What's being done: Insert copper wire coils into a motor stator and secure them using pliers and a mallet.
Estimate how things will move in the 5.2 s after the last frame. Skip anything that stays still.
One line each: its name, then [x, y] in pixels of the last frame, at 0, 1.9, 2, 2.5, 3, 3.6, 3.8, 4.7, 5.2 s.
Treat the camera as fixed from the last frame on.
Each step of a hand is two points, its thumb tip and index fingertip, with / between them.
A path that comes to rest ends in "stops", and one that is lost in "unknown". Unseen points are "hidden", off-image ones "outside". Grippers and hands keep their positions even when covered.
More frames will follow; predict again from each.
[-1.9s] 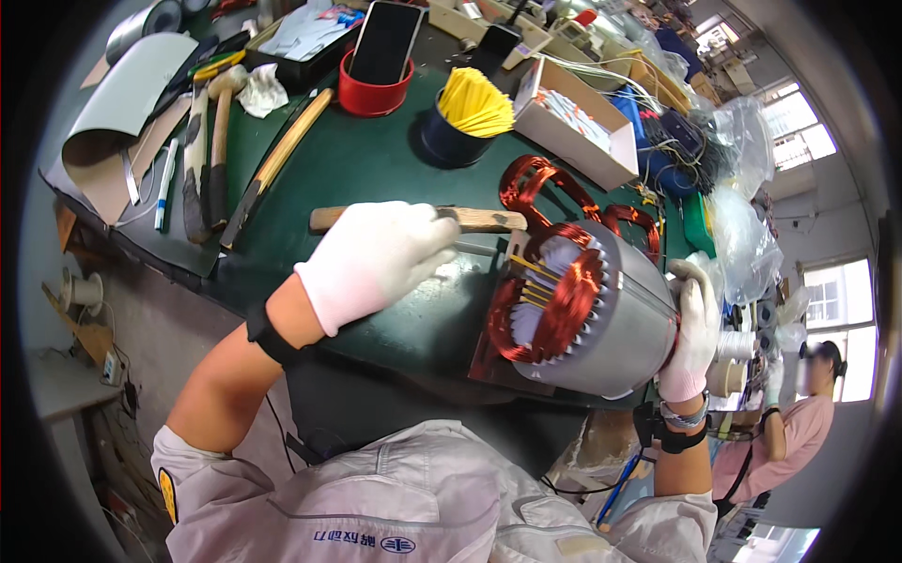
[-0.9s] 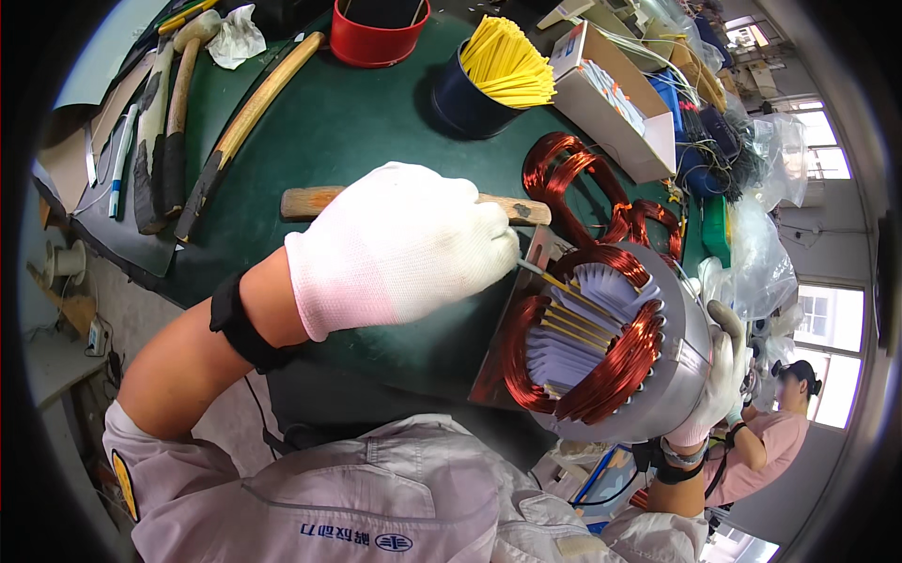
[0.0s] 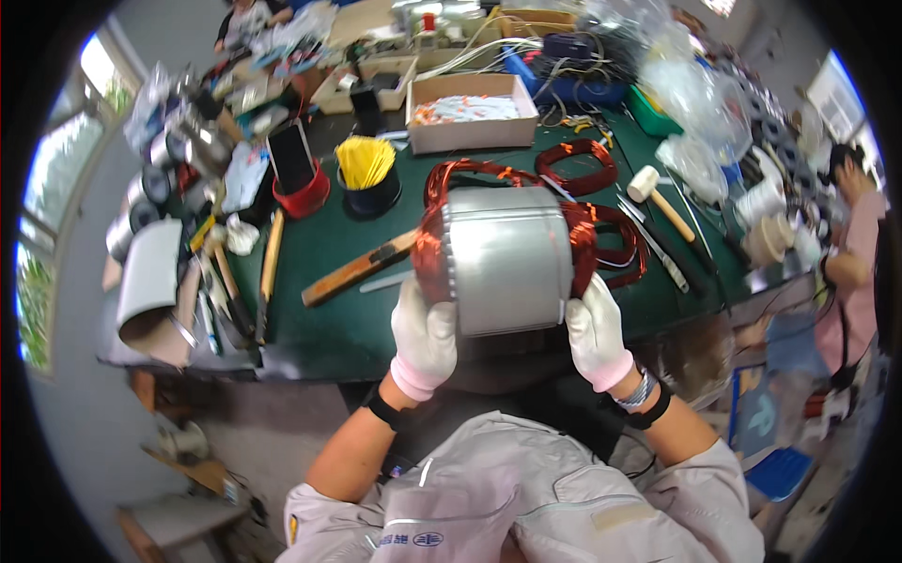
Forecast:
gray motor stator with copper windings: [505, 260] [474, 261] [508, 259] stops
flat wooden stick with dark patches: [369, 263] [369, 263] [369, 263] [369, 263] [376, 271] [362, 309] [376, 302] [380, 331] [378, 369]
white mallet with wooden handle: [665, 207] [665, 207] [665, 209] [670, 200] [745, 200] [668, 245] [735, 438] [500, 338] [533, 339]
left hand: [447, 303]/[437, 269] [394, 316]/[389, 292] [443, 375]/[435, 341] [491, 355]/[457, 344] [359, 298]/[348, 281] [348, 352]/[339, 320] [359, 346]/[347, 317] [370, 368]/[343, 358] [482, 421]/[483, 387]
right hand: [562, 302]/[556, 270] [617, 249]/[613, 240] [682, 248]/[689, 239] [695, 238]/[700, 232] [709, 288]/[708, 283] [631, 362]/[628, 350] [587, 418]/[588, 392] [533, 404]/[543, 388] [516, 428]/[517, 392]

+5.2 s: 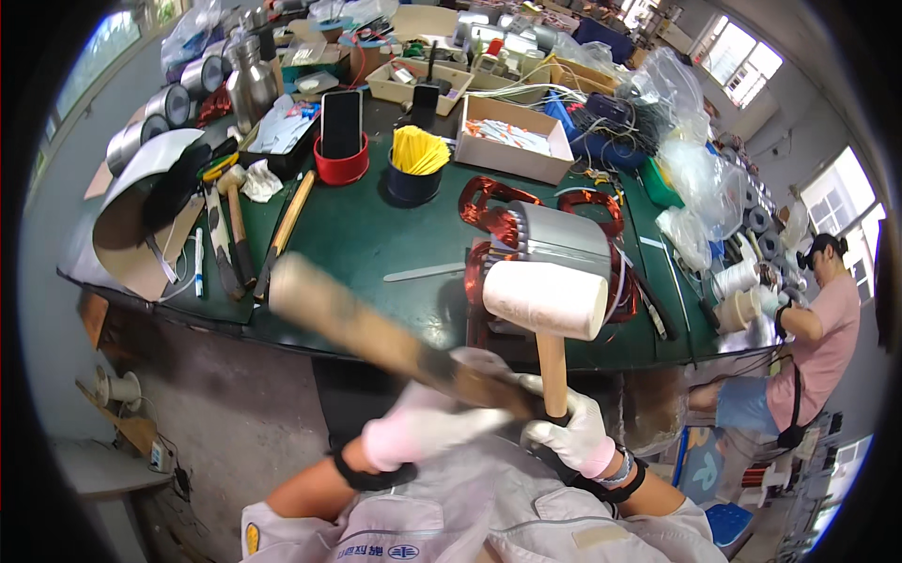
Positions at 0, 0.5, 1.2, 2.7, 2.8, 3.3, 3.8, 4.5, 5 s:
flat wooden stick with dark patches: [402, 348] [639, 334] [625, 324] [744, 354] [719, 349] [346, 284] [414, 219] stops
white mallet with wooden handle: [550, 345] [681, 362] [611, 327] [676, 284] stops
large copper wire coil: [623, 293] [623, 293] [623, 293] [623, 293] [623, 293] [623, 293] [623, 293] [623, 293] [595, 284]
left hand: [497, 414]/[502, 382] [599, 399]/[626, 382] [594, 361]/[594, 359] [589, 438]/[559, 415] [470, 387]/[454, 386] [262, 261]/[293, 263] [338, 279]/[343, 275] [322, 284]/[322, 267] [332, 288]/[329, 274]
right hand: [524, 426]/[520, 396] [633, 405]/[636, 389] [625, 371]/[630, 356] [664, 324]/[673, 312] [631, 342]/[630, 330] [594, 265]/[591, 255] [595, 225]/[589, 218] [544, 358]/[548, 343] [585, 271]/[593, 262]

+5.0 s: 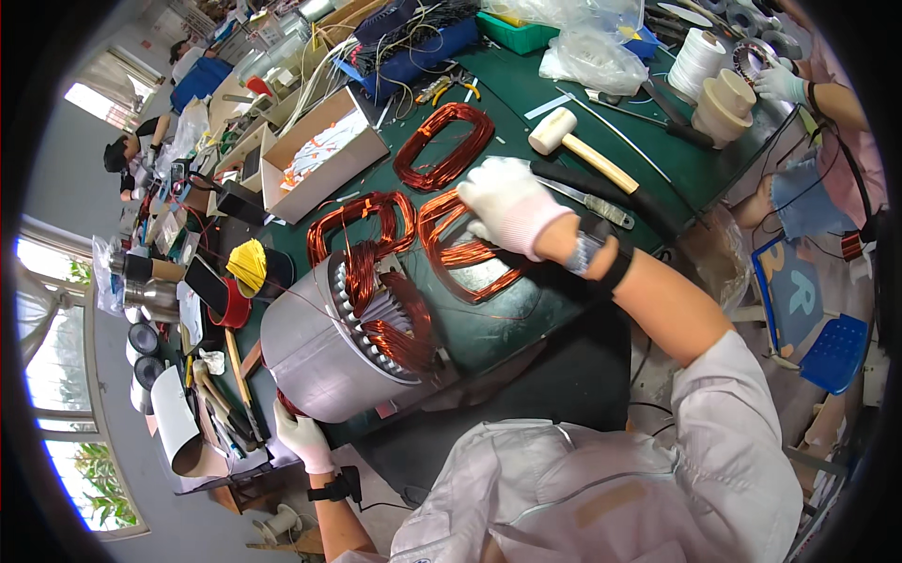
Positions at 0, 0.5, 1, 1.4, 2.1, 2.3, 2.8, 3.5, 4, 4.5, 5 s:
large copper wire coil: [476, 245] [514, 194] [565, 137] [582, 203] [602, 288] [543, 266] [611, 315] [621, 194] [443, 188] [463, 310] [495, 324]
left hand: [295, 398]/[289, 389] [291, 395]/[287, 387] [212, 349]/[197, 287] [391, 181]/[404, 127] [470, 170]/[459, 40] [430, 111]/[430, 59] [498, 304]/[474, 280] [281, 122]/[332, 167] [163, 287]/[247, 305] [310, 401]/[360, 408] [328, 409]/[380, 420]
right hand: [476, 219]/[478, 201] [529, 164]/[516, 159] [604, 99]/[566, 82] [627, 144]/[573, 104] [542, 160]/[509, 146] [538, 211]/[530, 198] [609, 137]/[587, 98] [593, 96]/[633, 19] [429, 311]/[413, 299] [461, 351]/[436, 340] [420, 305]/[405, 277]

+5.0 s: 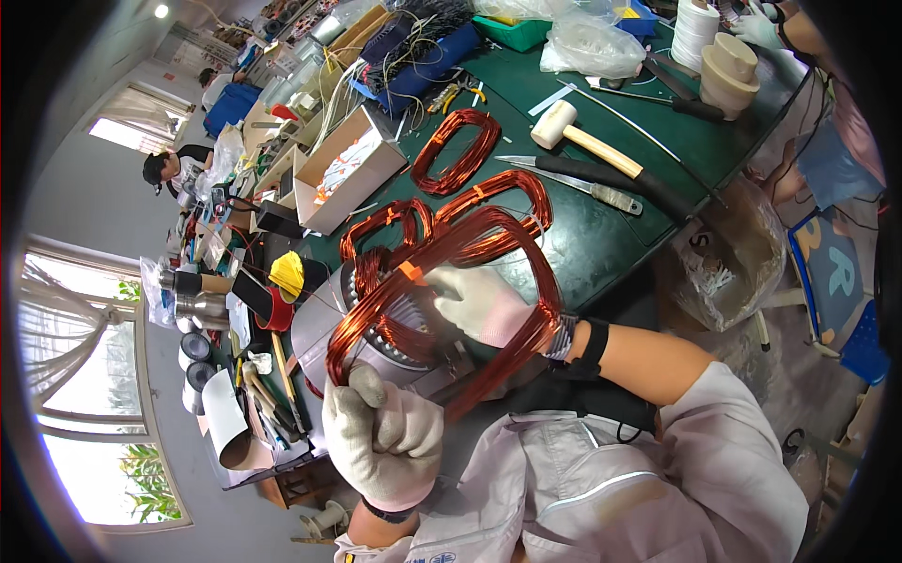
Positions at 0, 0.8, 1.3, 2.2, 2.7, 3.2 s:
large copper wire coil: [444, 312] [424, 277] [462, 261] [436, 217] [432, 222] [447, 233]
left hand: [327, 385]/[369, 397] [411, 274]/[425, 266] [372, 253]/[363, 246] [374, 265]/[360, 231] [366, 262]/[360, 250] [372, 281]/[360, 253]
right hand: [438, 302]/[425, 276] [433, 237]/[374, 188] [434, 230]/[392, 195] [389, 294]/[387, 300] [385, 320]/[395, 324] [393, 322]/[395, 321]

